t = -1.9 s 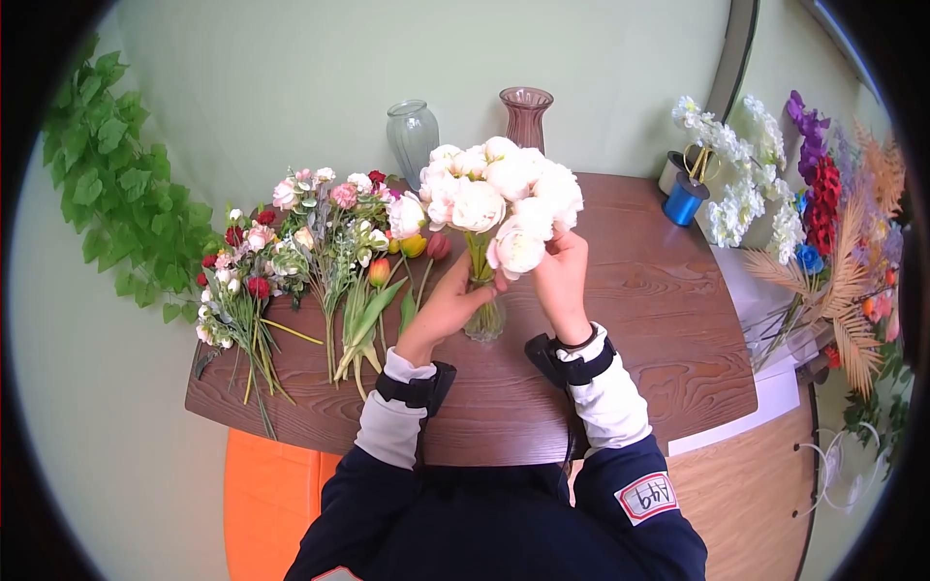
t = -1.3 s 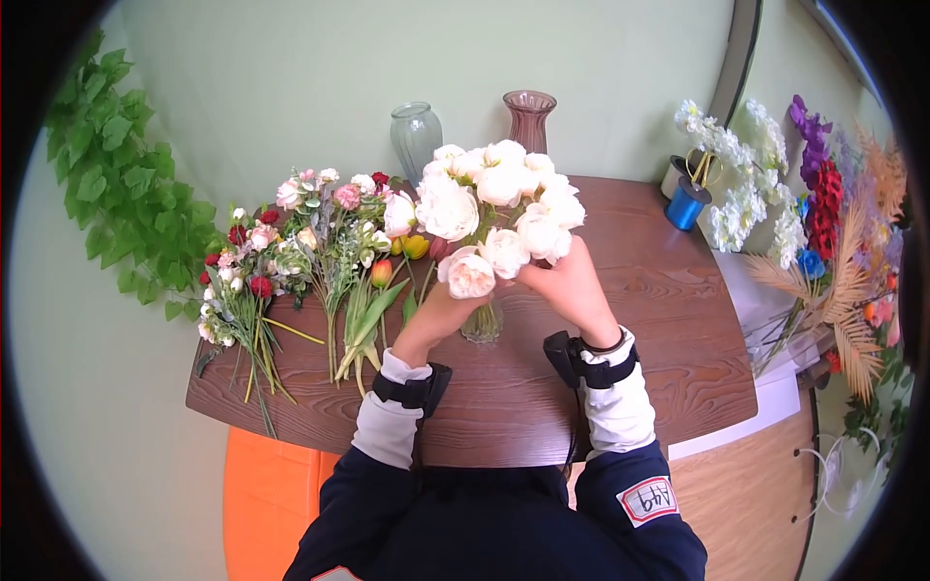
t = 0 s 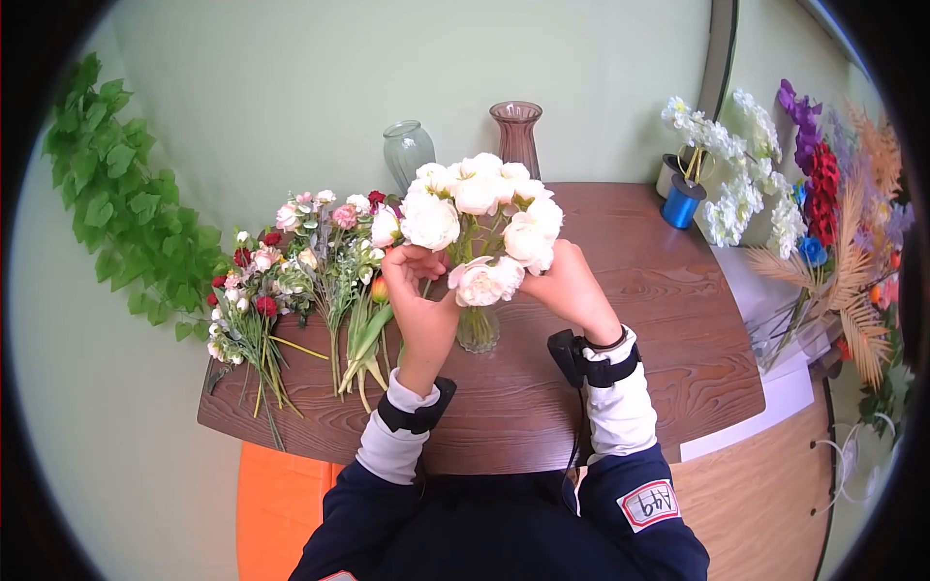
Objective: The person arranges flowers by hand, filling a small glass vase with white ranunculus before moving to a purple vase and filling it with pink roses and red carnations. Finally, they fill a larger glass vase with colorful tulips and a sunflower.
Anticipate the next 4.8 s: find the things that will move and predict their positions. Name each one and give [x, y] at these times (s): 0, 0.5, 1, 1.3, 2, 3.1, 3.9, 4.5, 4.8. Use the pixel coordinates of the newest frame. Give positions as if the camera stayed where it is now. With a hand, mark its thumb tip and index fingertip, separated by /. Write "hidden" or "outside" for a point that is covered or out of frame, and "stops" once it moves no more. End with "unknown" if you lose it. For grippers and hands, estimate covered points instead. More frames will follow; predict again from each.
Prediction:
white ranunculus bouquet: [477, 222] [473, 214] [474, 212] [479, 215] [485, 221] [480, 245] [478, 238] [477, 246] [478, 246]
left hand: [474, 275]/[421, 252] [474, 259]/[453, 241] [473, 260]/[453, 243] [463, 278]/[436, 272] [478, 297]/[470, 271] [465, 294]/[461, 264] [470, 299]/[468, 270] [453, 289]/[428, 253] [442, 279]/[423, 247]
right hand: [504, 272]/[504, 248] [496, 254]/[500, 240] [498, 256]/[497, 243] [514, 273]/[514, 256] [491, 269]/[493, 240] [480, 276]/[484, 234] [486, 279]/[484, 238] [487, 281]/[486, 236] [478, 284]/[477, 245]

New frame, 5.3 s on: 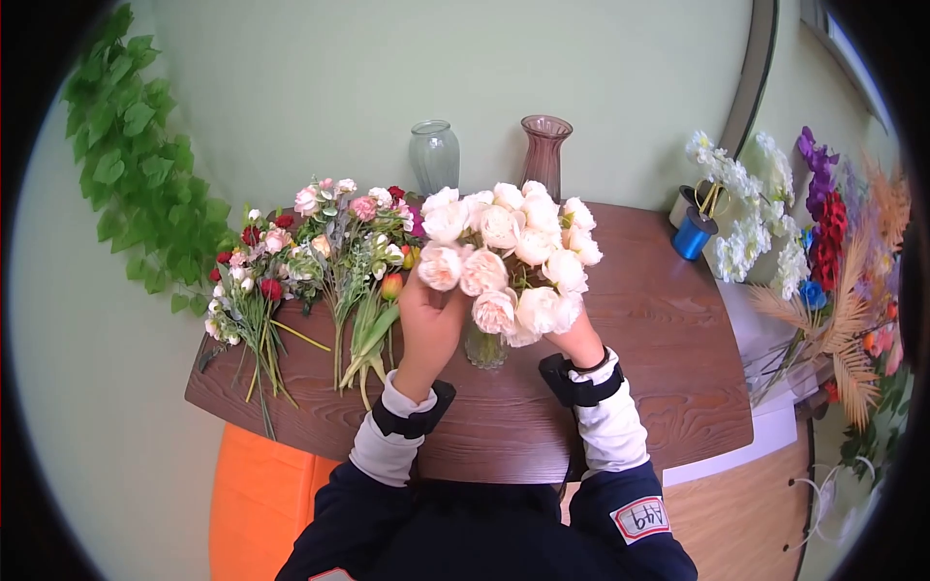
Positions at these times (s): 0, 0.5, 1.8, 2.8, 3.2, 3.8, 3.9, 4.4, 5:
white ranunculus bouquet: [509, 259] [511, 260] [501, 267] [502, 266] [481, 244] [486, 241] [486, 241] [487, 241] [508, 235]
left hand: [470, 281]/[454, 252] [474, 292]/[448, 255] [491, 332]/[492, 298] [483, 328]/[476, 292] [479, 309]/[482, 281] [490, 309]/[487, 279] [494, 310]/[488, 280] [492, 308]/[490, 279] [500, 293]/[495, 266]
right hand: [508, 296]/[513, 257] [507, 305]/[505, 265] [507, 303]/[509, 277] [512, 306]/[520, 251] [519, 288]/[520, 255] [512, 280]/[515, 258] [511, 278]/[513, 259] [511, 276]/[515, 254] [510, 292]/[523, 254]

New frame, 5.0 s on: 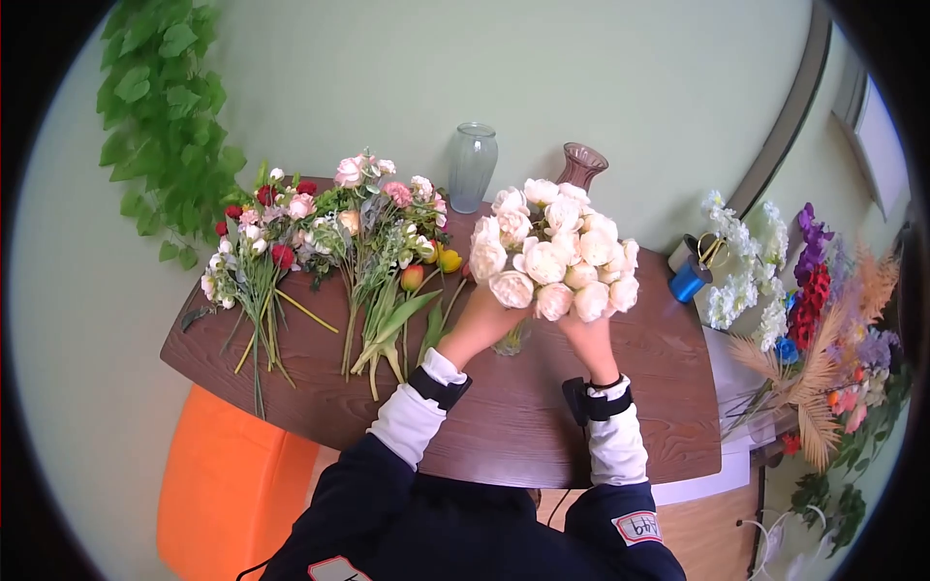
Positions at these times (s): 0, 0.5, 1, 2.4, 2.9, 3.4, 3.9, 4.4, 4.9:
white ranunculus bouquet: [552, 251] [562, 262] [587, 241] [545, 252] [544, 249] [542, 265] [528, 292] [541, 270] [578, 277]
small clear glass vase: [510, 338] [501, 338] [532, 338] [494, 348] [494, 351] [496, 361] [498, 371] [500, 363] [519, 346]
left hand: [533, 304]/[530, 278] [518, 313]/[516, 291] [525, 323]/[530, 309] [520, 312]/[528, 297] [527, 315]/[536, 297] [549, 329]/[544, 300] [520, 339]/[526, 314] [538, 315]/[539, 289] [534, 323]/[531, 281]
right hand: [548, 304]/[564, 272] [535, 306]/[543, 282] [554, 323]/[563, 302] [500, 335]/[522, 317] [504, 333]/[521, 312] [515, 335]/[528, 320] [517, 342]/[521, 316] [514, 333]/[522, 304] [526, 314]/[550, 282]

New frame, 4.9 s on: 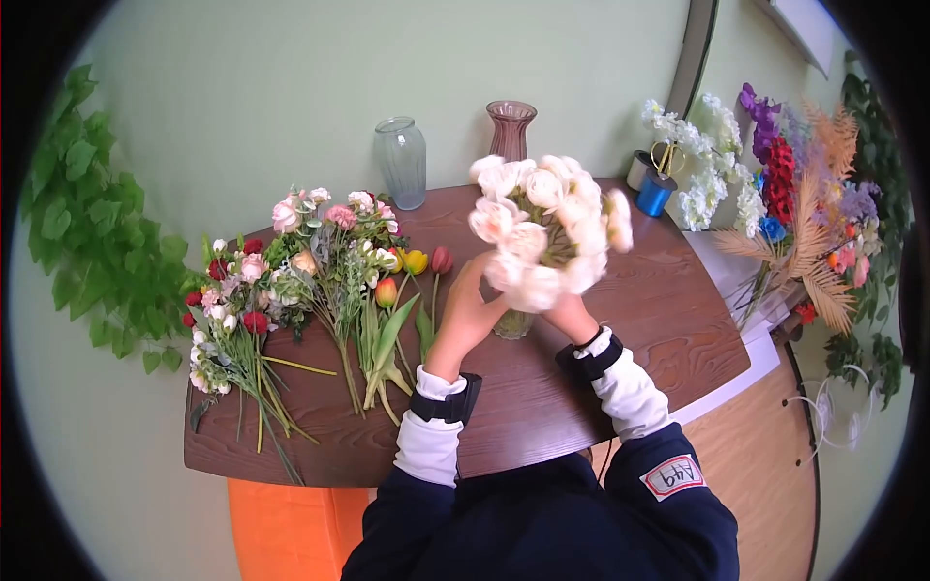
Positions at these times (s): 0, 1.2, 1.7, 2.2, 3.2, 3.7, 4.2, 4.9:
white ranunculus bouquet: [546, 232] [597, 142] [595, 121] [595, 115] stops
small clear glass vase: [513, 321] [574, 220] [575, 191] [576, 183] stops
purple ribbed glass vase: [509, 132] [509, 132] [509, 132] [509, 132] [509, 132] [496, 142] [499, 168] [486, 234]
left hand: [520, 293]/[501, 253] [516, 300]/[508, 278] [508, 303]/[501, 281] [494, 295]/[490, 278] [486, 293]/[482, 280] [479, 287]/[475, 276] [473, 286]/[471, 275] [493, 295]/[456, 241]
right hand: [509, 287]/[520, 247] [571, 198]/[590, 184] [571, 184]/[586, 173] [574, 177]/[588, 166] [512, 162]/[540, 146] [490, 152]/[522, 141] [495, 181]/[526, 163] [493, 251]/[507, 200]

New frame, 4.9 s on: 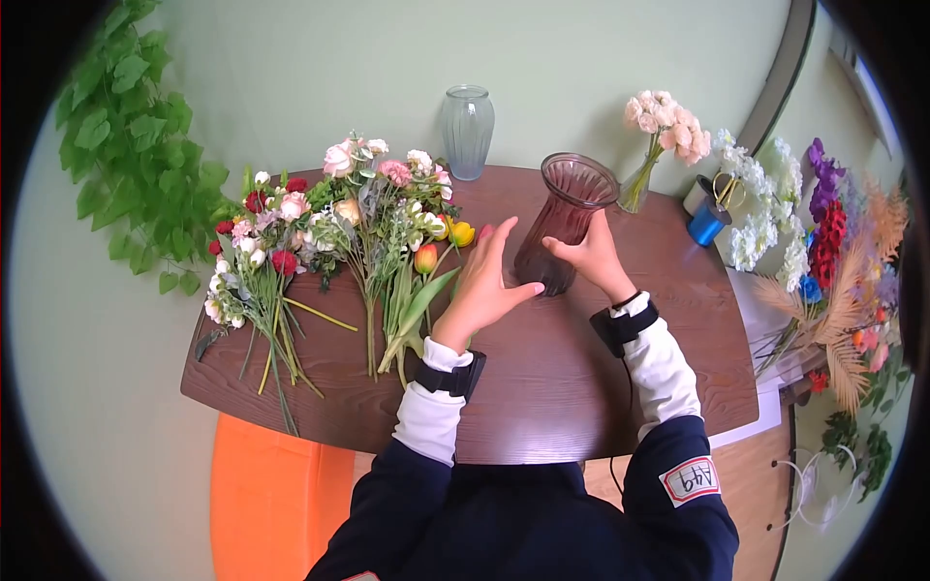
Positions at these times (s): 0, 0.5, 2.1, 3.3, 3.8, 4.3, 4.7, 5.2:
purple ribbed glass vase: [561, 225] [550, 230] [544, 225] [550, 261] [551, 277] [554, 288] stops
left hand: [537, 286]/[512, 223] [557, 271]/[530, 206] [551, 257]/[519, 213] [555, 291]/[530, 238] [558, 308]/[529, 250] [559, 325]/[549, 260] [554, 328]/[547, 244] [553, 327]/[549, 250]
right hand: [547, 241]/[572, 194] [532, 252]/[562, 218] [531, 240]/[566, 214] [545, 283]/[554, 224] [553, 304]/[559, 244] [569, 316]/[567, 257] [559, 318]/[558, 257] [558, 315]/[560, 262]

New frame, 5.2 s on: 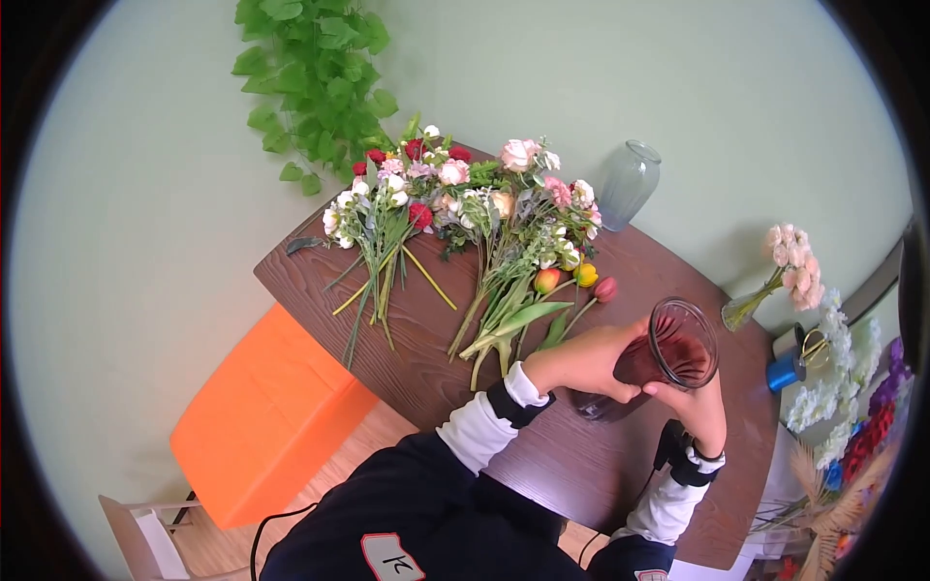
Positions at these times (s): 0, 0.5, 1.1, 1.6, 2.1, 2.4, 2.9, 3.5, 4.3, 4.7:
purple ribbed glass vase: [647, 362] [643, 363] [645, 366] [647, 365] [646, 365] [650, 367] [666, 377] stops
white rosebud sprig with greenery: [530, 244] [530, 244] [524, 239] [530, 227] [527, 221] [521, 224] [523, 230] [421, 147] [624, 215] [801, 229]
left hand: [634, 395]/[664, 328] [592, 311]/[593, 284] [488, 304]/[472, 300] [511, 291]/[506, 294] [510, 282]/[515, 285] [500, 285]/[508, 291] [493, 294]/[504, 297] [450, 263]/[470, 253] [574, 322]/[583, 304] [633, 385]/[650, 298]
right hand: [645, 387]/[667, 343] [649, 384]/[670, 347] [649, 387]/[667, 342] [648, 387]/[668, 346] [648, 387]/[666, 344] [652, 393]/[681, 335] [515, 405]/[510, 375] [494, 369]/[490, 351] [604, 286]/[630, 268] [782, 293]/[788, 288]

